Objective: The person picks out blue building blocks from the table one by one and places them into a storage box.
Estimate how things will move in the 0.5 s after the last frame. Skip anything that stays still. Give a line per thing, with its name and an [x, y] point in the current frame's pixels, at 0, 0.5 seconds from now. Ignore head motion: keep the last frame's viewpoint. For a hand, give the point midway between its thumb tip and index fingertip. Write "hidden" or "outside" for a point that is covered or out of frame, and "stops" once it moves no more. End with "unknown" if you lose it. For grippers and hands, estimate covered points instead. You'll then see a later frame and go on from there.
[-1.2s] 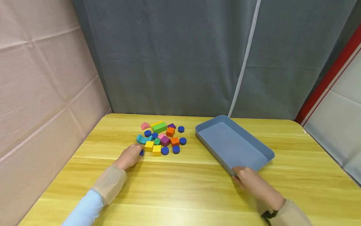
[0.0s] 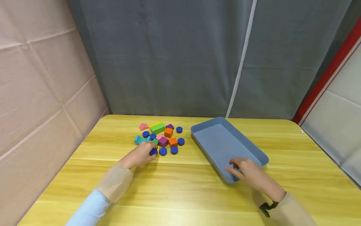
round blue block: [153, 152] [173, 143]
left hand: [156, 154] [177, 144]
right hand: [228, 170] [254, 149]

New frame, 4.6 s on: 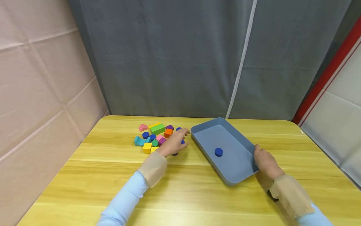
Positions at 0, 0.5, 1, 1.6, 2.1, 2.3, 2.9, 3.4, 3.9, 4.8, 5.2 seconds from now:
round blue block: [174, 154] [174, 154] [174, 154] [175, 153] [176, 156] [177, 156] [178, 154] [185, 150] [198, 143] [210, 135] [212, 135]
left hand: [190, 140] [180, 146] [176, 150] [176, 154] [177, 158] [177, 158] [180, 157] [188, 152] [202, 144] [213, 136] [214, 135]

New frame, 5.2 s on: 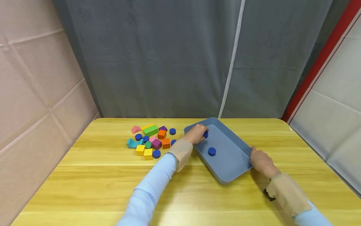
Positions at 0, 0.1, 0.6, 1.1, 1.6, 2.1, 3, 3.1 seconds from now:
round blue block: [205, 134] [206, 134] [207, 136] [208, 140] [208, 142] stops
left hand: [207, 135] [208, 135] [209, 136] [209, 140] [208, 142] [208, 142] [206, 136] [205, 135]

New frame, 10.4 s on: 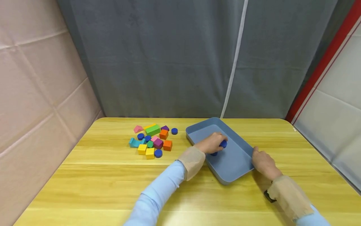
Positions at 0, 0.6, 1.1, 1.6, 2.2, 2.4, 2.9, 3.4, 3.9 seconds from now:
round blue block: [223, 144] [228, 148] [229, 152] stops
left hand: [227, 145] [230, 149] [230, 152] [228, 156] [232, 154] [231, 154] [225, 150] [213, 144] unknown

